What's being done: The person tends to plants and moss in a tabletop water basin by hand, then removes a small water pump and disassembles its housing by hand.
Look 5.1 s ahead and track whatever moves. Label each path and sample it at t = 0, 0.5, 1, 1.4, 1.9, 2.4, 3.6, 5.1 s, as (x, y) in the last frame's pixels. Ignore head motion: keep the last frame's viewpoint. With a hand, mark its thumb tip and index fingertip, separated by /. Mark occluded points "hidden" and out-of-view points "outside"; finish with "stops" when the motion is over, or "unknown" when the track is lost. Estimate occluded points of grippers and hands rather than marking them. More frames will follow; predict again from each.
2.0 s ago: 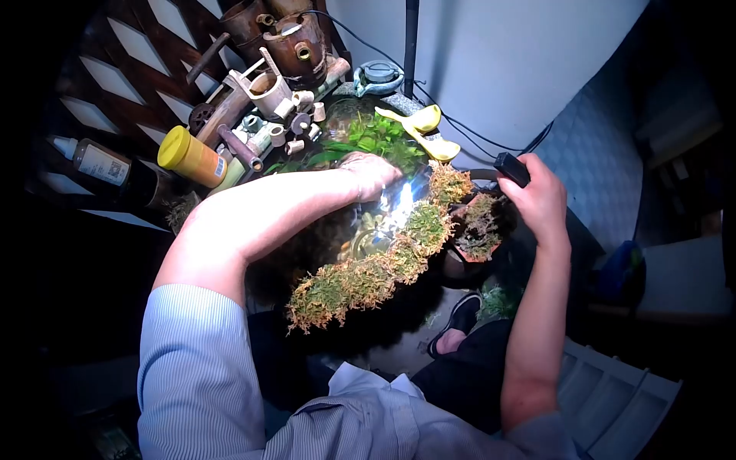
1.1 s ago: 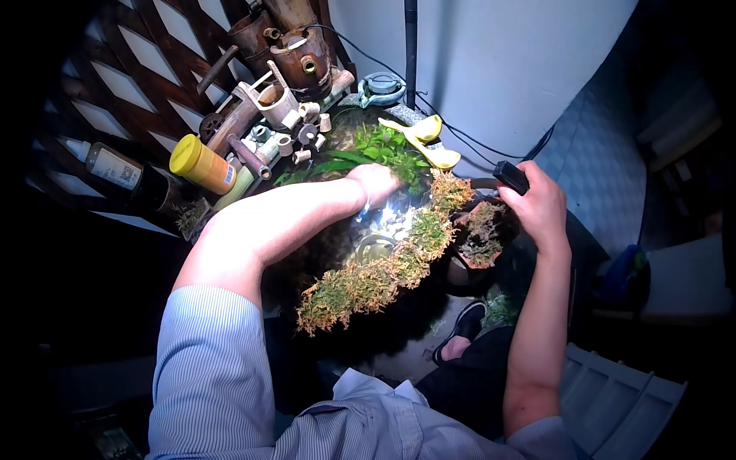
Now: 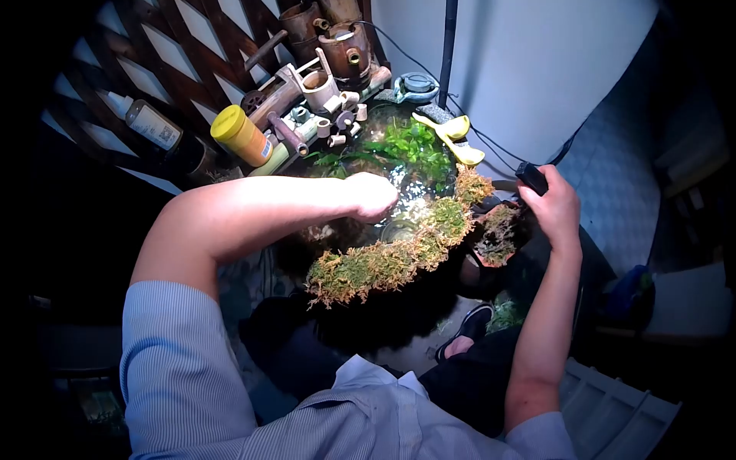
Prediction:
left hand: (377, 214)/(374, 209) (367, 216)/(369, 208) (381, 217)/(377, 212) (378, 215)/(375, 209) (375, 203)/(374, 200) (367, 207)/(367, 203) (388, 215)/(391, 207) (388, 223)/(390, 213)

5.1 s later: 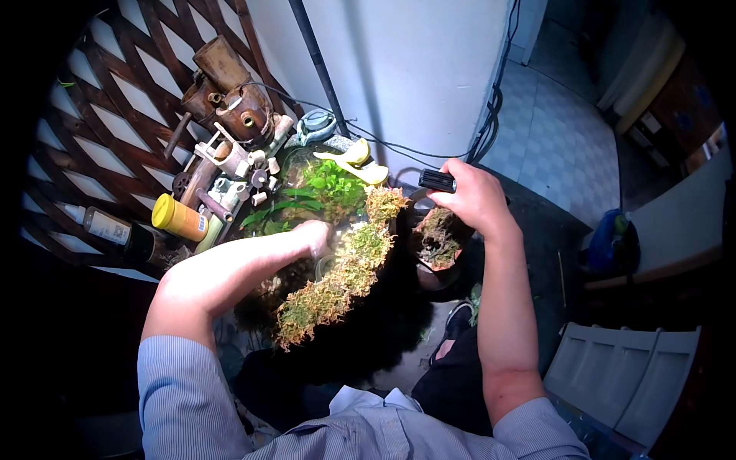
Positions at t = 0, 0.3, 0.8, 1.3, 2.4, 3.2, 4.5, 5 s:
handful of small pebbles: hidden hidden hidden hidden hidden hidden (314, 216) (291, 206)
left hand: (328, 259)/(329, 248) (333, 261)/(334, 249) (335, 248)/(337, 243) (341, 247)/(340, 241) (337, 268)/(341, 242) (336, 265)/(336, 250) (325, 202)/(326, 219) (297, 183)/(301, 198)

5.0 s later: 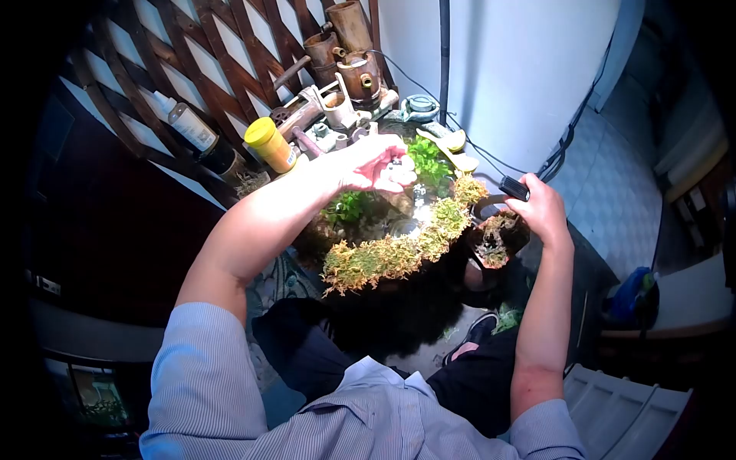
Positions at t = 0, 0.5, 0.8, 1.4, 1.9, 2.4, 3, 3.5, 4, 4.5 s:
black pump filter housing: (513, 189) (514, 191) (510, 196) (481, 261) (472, 270) (469, 270) (446, 296) (423, 316) (428, 326) (431, 344)
small black water pump with hose: (524, 194) (525, 198) (521, 201) (497, 261) (494, 268) (490, 265) (488, 263) (473, 265) stops
handful of small pebbles: (394, 164) (386, 176) (418, 220) (470, 299) hidden hidden hidden hidden (416, 349) (412, 329)
left hand: (405, 147)/(406, 160) (398, 157)/(405, 170) (455, 177)/(432, 206) (458, 254)/(474, 293) (458, 256)/(458, 280) (449, 259)/(458, 281) (435, 284)/(439, 306) (420, 306)/(420, 333) (427, 311)/(429, 337) (407, 296)/(414, 318)
right hand: (512, 202)/(525, 190) (512, 208)/(524, 194) (513, 211)/(522, 193) (496, 271)/(493, 253) (496, 284)/(493, 267) (494, 275)/(492, 267) (491, 274)/(496, 263) (483, 275)/(473, 252) (423, 346)/(423, 317) (421, 354)/(435, 338)

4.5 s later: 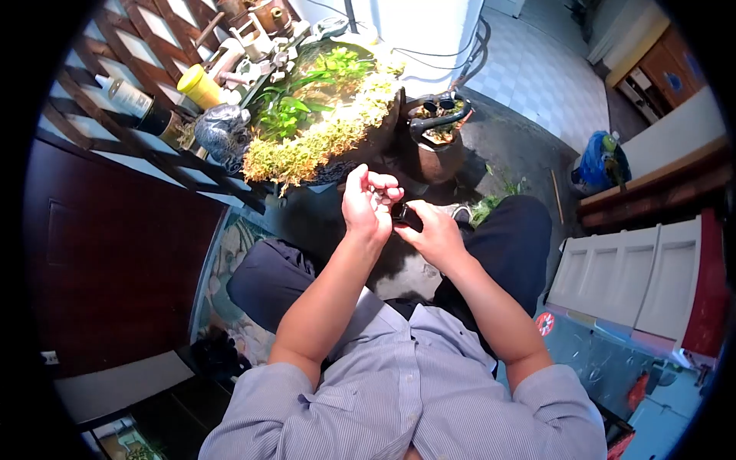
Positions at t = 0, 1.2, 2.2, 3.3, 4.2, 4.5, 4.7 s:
left hand: (361, 166)/(376, 183) (379, 176)/(404, 189) (378, 189)/(412, 191) (423, 191)/(431, 168) (401, 210)/(410, 203) (401, 225)/(410, 203) (393, 223)/(403, 200)

